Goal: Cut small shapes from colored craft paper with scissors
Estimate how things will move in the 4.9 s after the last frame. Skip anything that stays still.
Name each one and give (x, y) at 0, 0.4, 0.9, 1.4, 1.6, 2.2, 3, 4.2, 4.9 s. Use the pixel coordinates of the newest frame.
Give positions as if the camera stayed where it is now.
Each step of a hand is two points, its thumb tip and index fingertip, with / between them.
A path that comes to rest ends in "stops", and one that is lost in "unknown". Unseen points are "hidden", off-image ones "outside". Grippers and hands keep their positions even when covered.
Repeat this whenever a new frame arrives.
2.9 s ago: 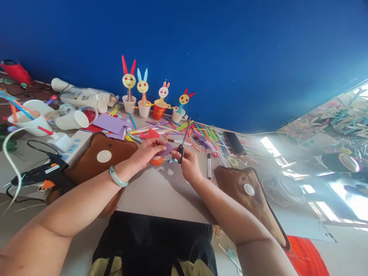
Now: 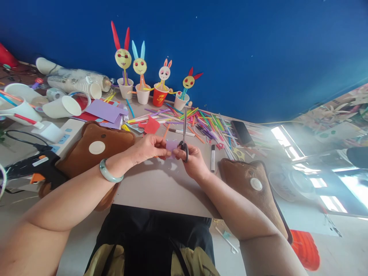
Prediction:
black-handled scissors: (184, 139) (185, 138) (183, 142) (180, 149) hidden hidden hidden (180, 152) (180, 152)
small purple paper piece: (171, 145) (169, 146) (165, 133) (166, 134) (171, 142) (175, 145) stops
left hand: (175, 154)/(172, 151) (172, 143)/(168, 146) (166, 129)/(163, 134) (167, 131)/(162, 137) (172, 139)/(169, 141) (172, 135)/(172, 147) (175, 144)/(170, 147) (173, 143)/(171, 143) (173, 147)/(173, 146)
right hand: (173, 150)/(177, 153) (175, 148)/(177, 154) (184, 147)/(192, 152) (183, 151)/(184, 147) (172, 151)/(175, 148) (181, 150)/(179, 151) (177, 147)/(178, 153) (180, 145)/(181, 149) (178, 148)/(179, 148)

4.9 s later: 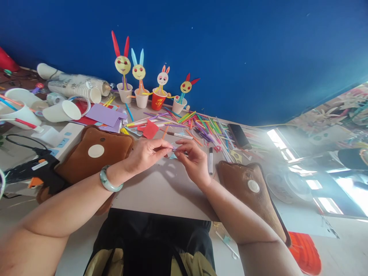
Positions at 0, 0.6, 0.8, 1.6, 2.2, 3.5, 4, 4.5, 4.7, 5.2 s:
left hand: (171, 150)/(172, 149) (170, 152)/(174, 150) (171, 152)/(173, 150) (173, 149)/(166, 149) (172, 146)/(162, 145) (172, 147)/(158, 142) (171, 151)/(163, 142) (168, 149)/(163, 145) (170, 152)/(165, 146) (169, 146)/(160, 140)
right hand: (176, 151)/(177, 151) (178, 151)/(181, 153) (179, 151)/(182, 155) (177, 153)/(183, 158) (176, 152)/(180, 156) (178, 150)/(190, 153) (174, 152)/(188, 155) (174, 151)/(188, 154) (171, 154)/(183, 152) (180, 147)/(195, 142)

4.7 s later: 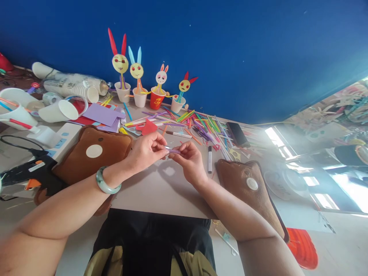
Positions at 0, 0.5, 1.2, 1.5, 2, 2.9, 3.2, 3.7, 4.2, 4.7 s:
small purple paper piece: (173, 151) (170, 145) (173, 148) (171, 146) (172, 140) (168, 149) (168, 147) (169, 146) (169, 147) (161, 136)
left hand: (169, 151)/(164, 146) (168, 145)/(159, 139) (172, 148)/(163, 142) (170, 146)/(161, 140) (166, 140)/(166, 137) (169, 141)/(166, 146) (168, 139)/(166, 147) (170, 147)/(167, 150) (169, 144)/(166, 148) (166, 137)/(160, 140)
right hand: (170, 153)/(182, 151) (180, 146)/(194, 141) (172, 149)/(176, 154) (176, 146)/(178, 154) (176, 145)/(176, 154) (168, 152)/(172, 159) (168, 152)/(171, 159) (168, 152)/(170, 159) (167, 153)/(169, 159) (191, 137)/(189, 142)

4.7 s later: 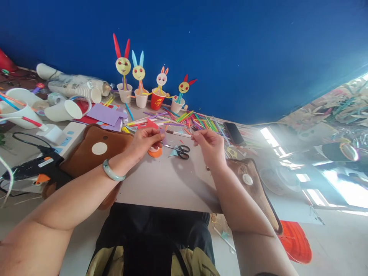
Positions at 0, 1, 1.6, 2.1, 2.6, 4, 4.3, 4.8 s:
small purple paper piece: (163, 134) (165, 139) (164, 134) (165, 135) (165, 137) (169, 144) stops
right hand: (191, 135)/(190, 140) (188, 154)/(190, 152) (180, 167)/(179, 167) (180, 168)/(179, 169) (179, 168)/(180, 170) stops

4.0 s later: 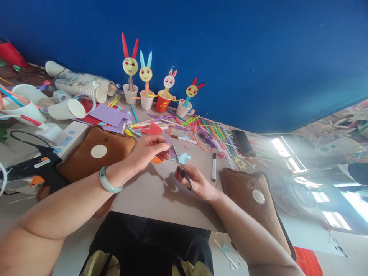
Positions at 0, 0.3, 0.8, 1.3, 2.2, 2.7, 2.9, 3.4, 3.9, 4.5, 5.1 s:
black-handled scissors: (179, 165) (179, 165) (180, 165) (180, 165) (191, 155) (189, 158) (189, 159) (190, 157) (190, 157) (187, 159) (186, 165)
small purple paper piece: (172, 152) (172, 152) (173, 154) (173, 154) (181, 168) (179, 170) (182, 166) (179, 164) (179, 163) (180, 164) (165, 137)
left hand: (171, 144)/(168, 148) (171, 144)/(167, 149) (172, 147)/(168, 152) (173, 146)/(168, 152) (174, 173)/(179, 173) (176, 169)/(180, 169) (180, 174)/(179, 174) (176, 167)/(175, 167) (178, 148)/(178, 164) (182, 169)/(179, 168) (165, 134)/(163, 141)
right hand: (179, 178)/(181, 181) (179, 177)/(181, 181) (179, 178)/(181, 181) (180, 177)/(181, 182) (188, 165)/(187, 174) (179, 171)/(186, 173) (179, 172)/(186, 174) (179, 170)/(185, 170) (180, 170)/(186, 171) (178, 173)/(184, 174) (197, 182)/(182, 185)

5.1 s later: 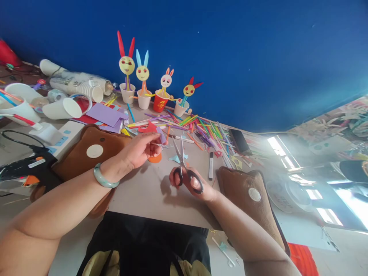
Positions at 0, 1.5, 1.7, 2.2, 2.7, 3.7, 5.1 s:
black-handled scissors: (182, 164) (178, 170) (178, 171) (179, 168) (180, 168) (179, 169) (182, 166)
small purple paper piece: (162, 136) (162, 137) (162, 137) (164, 138) (163, 138) (163, 139) (166, 143)
left hand: (162, 133)/(160, 140) (161, 135)/(159, 140) (162, 136)/(159, 140) (164, 137)/(163, 142) (160, 137)/(160, 140) (161, 137)/(161, 141) (172, 146)/(170, 153)
right hand: (193, 181)/(178, 184) (190, 189)/(178, 192) (190, 188)/(178, 192) (192, 184)/(178, 190) (194, 185)/(179, 192) (192, 186)/(179, 192) (198, 180)/(183, 190)

